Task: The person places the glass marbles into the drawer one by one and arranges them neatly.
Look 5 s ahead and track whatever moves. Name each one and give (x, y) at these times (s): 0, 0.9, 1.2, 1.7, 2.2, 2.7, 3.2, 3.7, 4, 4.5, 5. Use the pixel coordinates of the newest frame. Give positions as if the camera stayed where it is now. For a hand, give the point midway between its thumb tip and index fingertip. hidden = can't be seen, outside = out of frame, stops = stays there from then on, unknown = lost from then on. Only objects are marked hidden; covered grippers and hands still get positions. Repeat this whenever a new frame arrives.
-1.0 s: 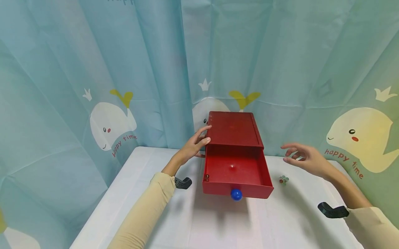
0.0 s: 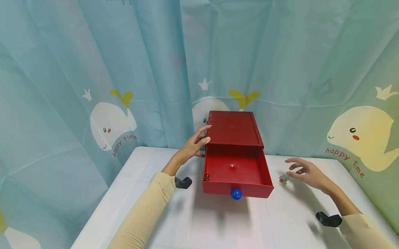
clear greenish glass marble: (287, 178) (287, 178) (288, 178) (288, 179) (288, 178) (288, 178) (287, 177) (289, 171) (288, 166) (285, 158) (285, 149)
right hand: (287, 169) (287, 179) (287, 180) (289, 181) (289, 180) (289, 181) (288, 179) (290, 174) (289, 169) (287, 161) (288, 152)

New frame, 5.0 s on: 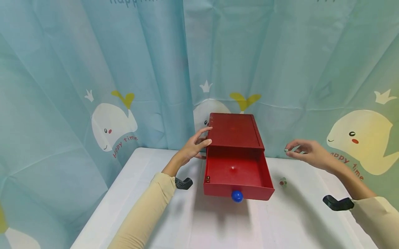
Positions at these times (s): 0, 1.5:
clear greenish glass marble: (286, 151) (268, 134)
right hand: (288, 154) (270, 137)

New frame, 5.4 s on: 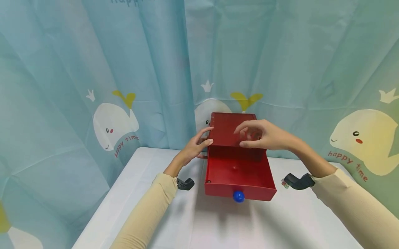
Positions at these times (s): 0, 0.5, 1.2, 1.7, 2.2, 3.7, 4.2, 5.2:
right hand: (239, 141) (261, 141) (283, 152) (289, 161) (288, 170) (288, 189) stops

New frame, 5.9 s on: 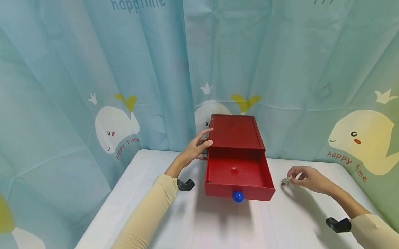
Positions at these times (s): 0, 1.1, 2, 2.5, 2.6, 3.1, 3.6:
green glass marble: (287, 180) (292, 140) (280, 131) (260, 131) (256, 131) (232, 137) (219, 146)
right hand: (290, 181) (295, 144) (284, 135) (263, 134) (258, 134) (234, 140) (221, 148)

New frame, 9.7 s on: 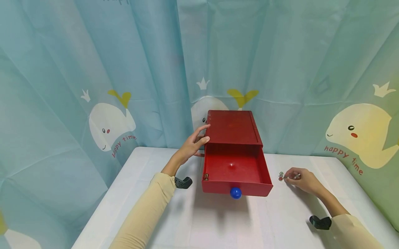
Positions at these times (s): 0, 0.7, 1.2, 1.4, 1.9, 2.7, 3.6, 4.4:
clear dark glass marble: (284, 178) (285, 178) (285, 176) (286, 173) (286, 159) (282, 135) (263, 128) (227, 132)
right hand: (286, 180) (285, 180) (286, 180) (288, 175) (287, 162) (284, 139) (265, 131) (229, 133)

